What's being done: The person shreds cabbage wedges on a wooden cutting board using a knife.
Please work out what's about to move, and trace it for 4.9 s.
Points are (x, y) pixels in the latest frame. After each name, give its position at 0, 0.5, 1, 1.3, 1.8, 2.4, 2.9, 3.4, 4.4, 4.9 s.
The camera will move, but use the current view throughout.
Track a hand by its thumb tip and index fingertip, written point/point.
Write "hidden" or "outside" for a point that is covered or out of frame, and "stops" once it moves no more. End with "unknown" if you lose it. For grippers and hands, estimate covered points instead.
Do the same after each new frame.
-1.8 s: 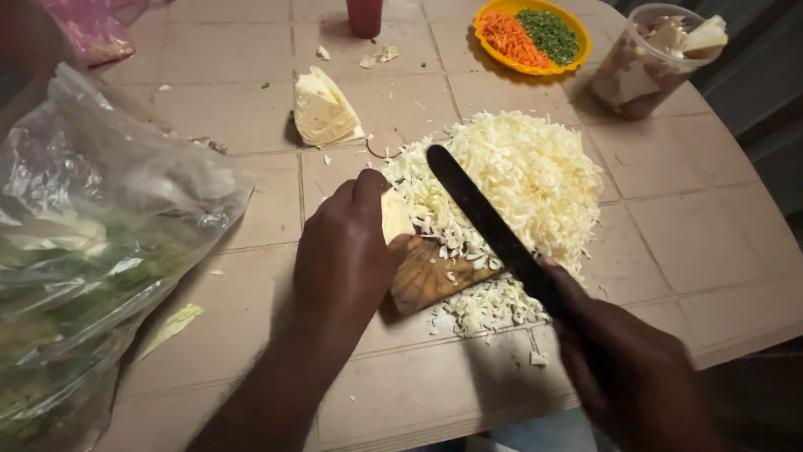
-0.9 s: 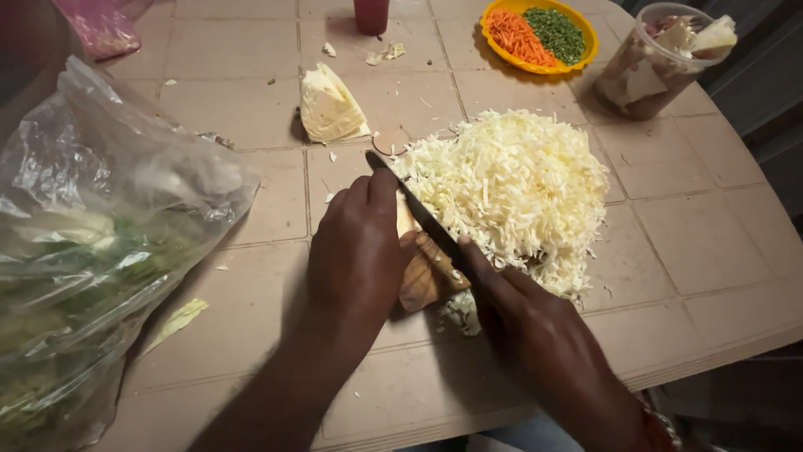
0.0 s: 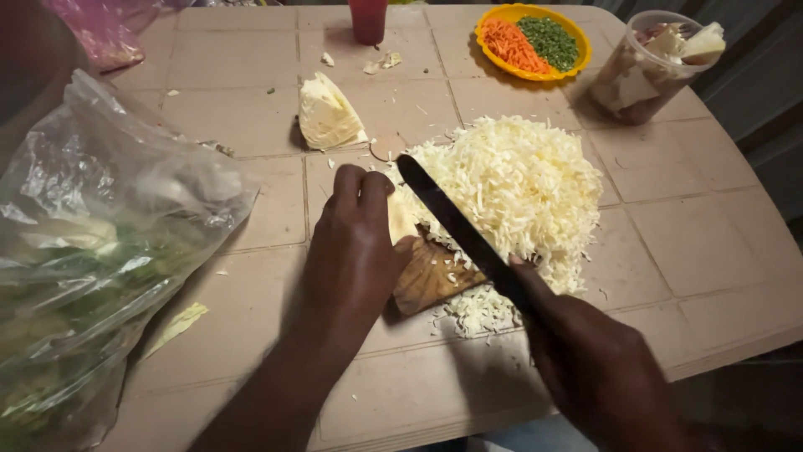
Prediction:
black kitchen knife: (476, 247) (442, 239) (438, 243) (447, 259) (520, 268) (491, 260) (482, 245) (452, 249) (459, 266) (497, 257)
right hand: (531, 338)/(522, 263) (483, 318)/(468, 243) (480, 318)/(462, 243) (500, 332)/(473, 258) (591, 362)/(571, 290) (530, 330)/(523, 260) (525, 333)/(519, 256) (493, 332)/(482, 251) (518, 353)/(501, 277) (556, 351)/(541, 276)

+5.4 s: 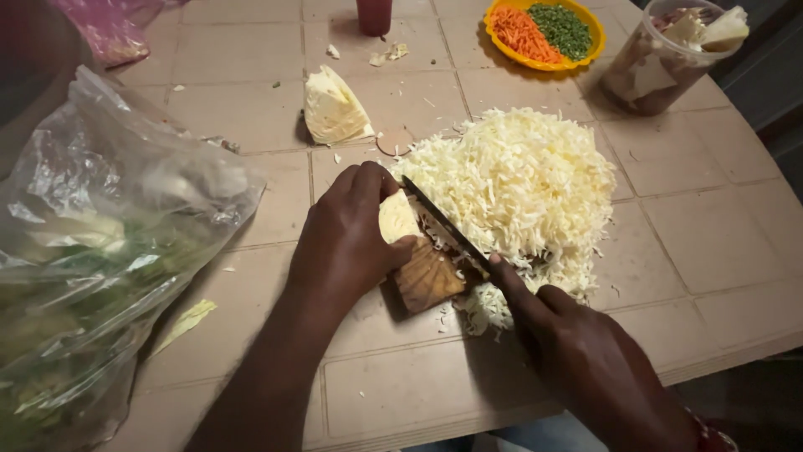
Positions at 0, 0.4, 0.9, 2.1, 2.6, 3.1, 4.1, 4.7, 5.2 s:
black kitchen knife: (467, 247) (492, 256) (461, 246) (467, 242) (456, 242) (446, 236) (493, 252) (452, 239) (448, 239)
right hand: (526, 340)/(500, 261) (540, 314)/(529, 259) (513, 335)/(502, 256) (507, 332)/(507, 259) (493, 325)/(488, 254) (492, 314)/(473, 236) (534, 341)/(529, 259) (495, 323)/(484, 246) (491, 312)/(469, 233)

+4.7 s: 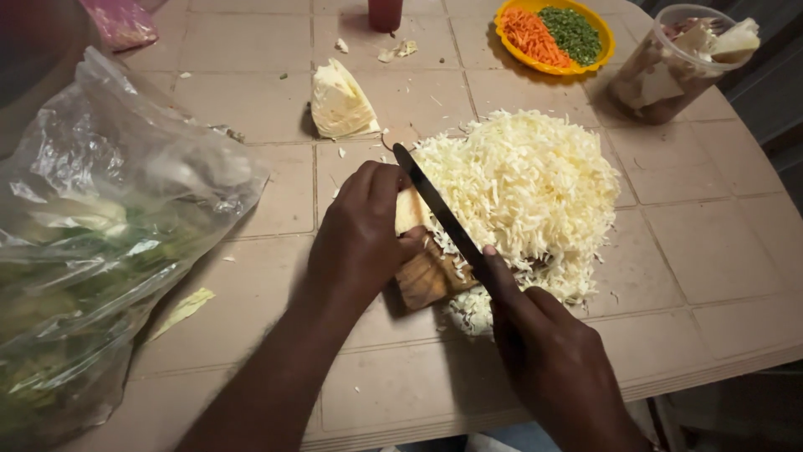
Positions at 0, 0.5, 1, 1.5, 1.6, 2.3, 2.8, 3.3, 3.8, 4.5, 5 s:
black kitchen knife: (457, 236) (453, 236) (463, 253) (492, 265) (495, 263) (461, 243) (458, 244) (448, 235) (447, 237) (466, 257) (476, 266)
left hand: (424, 237)/(404, 184) (422, 237)/(409, 187) (424, 236)/(407, 187) (419, 235)/(394, 183) (416, 235)/(387, 186) (416, 234)/(404, 184) stops
right hand: (495, 322)/(489, 244) (492, 310)/(474, 230) (508, 335)/(492, 253) (545, 347)/(533, 275) (543, 344)/(535, 274) (494, 328)/(502, 256) (490, 331)/(492, 256) (490, 314)/(485, 243) (491, 307)/(484, 235) (524, 335)/(505, 264) (533, 355)/(522, 284)

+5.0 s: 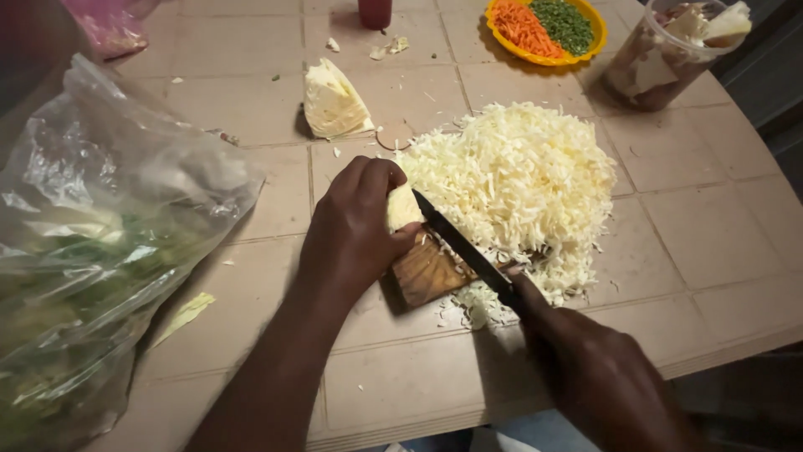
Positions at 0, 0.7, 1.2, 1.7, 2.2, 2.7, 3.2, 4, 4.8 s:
black kitchen knife: (476, 260) (500, 257) (477, 268) (478, 270) (478, 266) (482, 264) (479, 261) (479, 249) (441, 245)
small cabbage wedge: (400, 207) (394, 203) (384, 205) (385, 206) (392, 206) (393, 204) (390, 206) (389, 210) (391, 214)
left hand: (418, 233)/(398, 181) (414, 223)/(387, 178) (403, 226)/(375, 179) (402, 230)/(380, 179) (403, 234)/(401, 179) (403, 233)/(399, 176) (394, 236)/(392, 190) (394, 237)/(385, 199) (398, 239)/(389, 200)
right hand: (536, 347)/(523, 276) (553, 351)/(541, 279) (522, 351)/(517, 277) (526, 353)/(521, 285) (528, 346)/(523, 283) (531, 341)/(523, 280) (526, 337)/(519, 280) (518, 325)/(518, 260) (503, 329)/(480, 256)

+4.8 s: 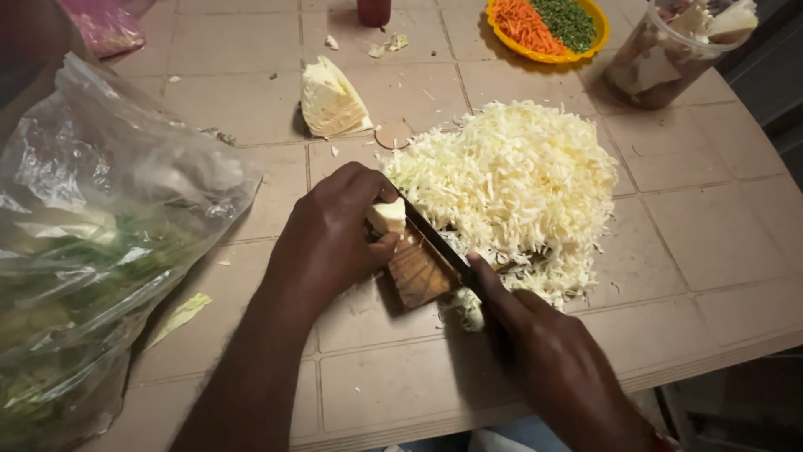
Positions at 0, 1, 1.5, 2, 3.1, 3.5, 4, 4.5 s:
black kitchen knife: (439, 246) (433, 238) (489, 249) (444, 238) (452, 245) (447, 257) (467, 260) (430, 239)
left hand: (394, 240)/(386, 200) (394, 238)/(389, 198) (396, 237)/(387, 199) (393, 238)/(390, 196) (394, 240)/(398, 187) (397, 238)/(392, 200) (396, 240)/(397, 190) (393, 239)/(393, 199)
right hand: (501, 331)/(478, 257) (486, 321)/(468, 241) (536, 344)/(536, 270) (488, 322)/(474, 245) (500, 328)/(485, 254) (499, 335)/(479, 255) (507, 340)/(505, 263) (491, 324)/(464, 243)

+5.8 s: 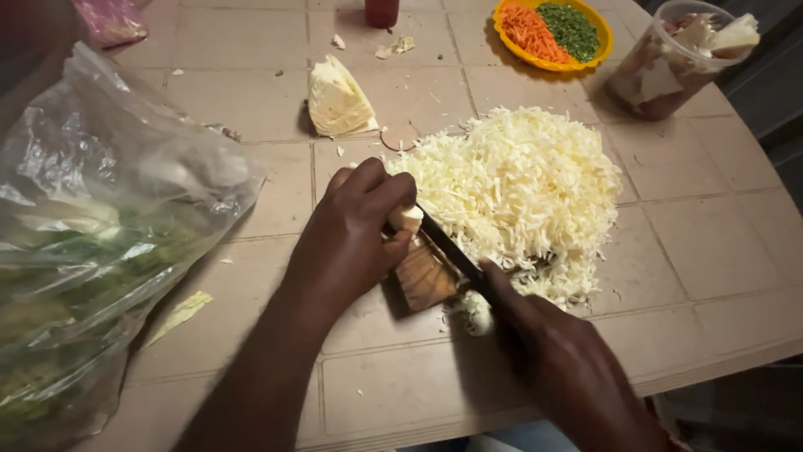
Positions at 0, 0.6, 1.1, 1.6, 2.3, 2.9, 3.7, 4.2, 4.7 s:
black kitchen knife: (453, 252) (466, 252) (464, 246) (438, 240) (479, 252) (499, 248) (461, 247) (426, 217) (422, 219)
right hand: (509, 333)/(487, 256) (515, 345)/(510, 268) (516, 338)/(512, 264) (499, 316)/(474, 240) (531, 333)/(521, 260) (546, 331)/(545, 259) (509, 338)/(502, 260) (472, 290)/(459, 225) (474, 292)/(456, 217)

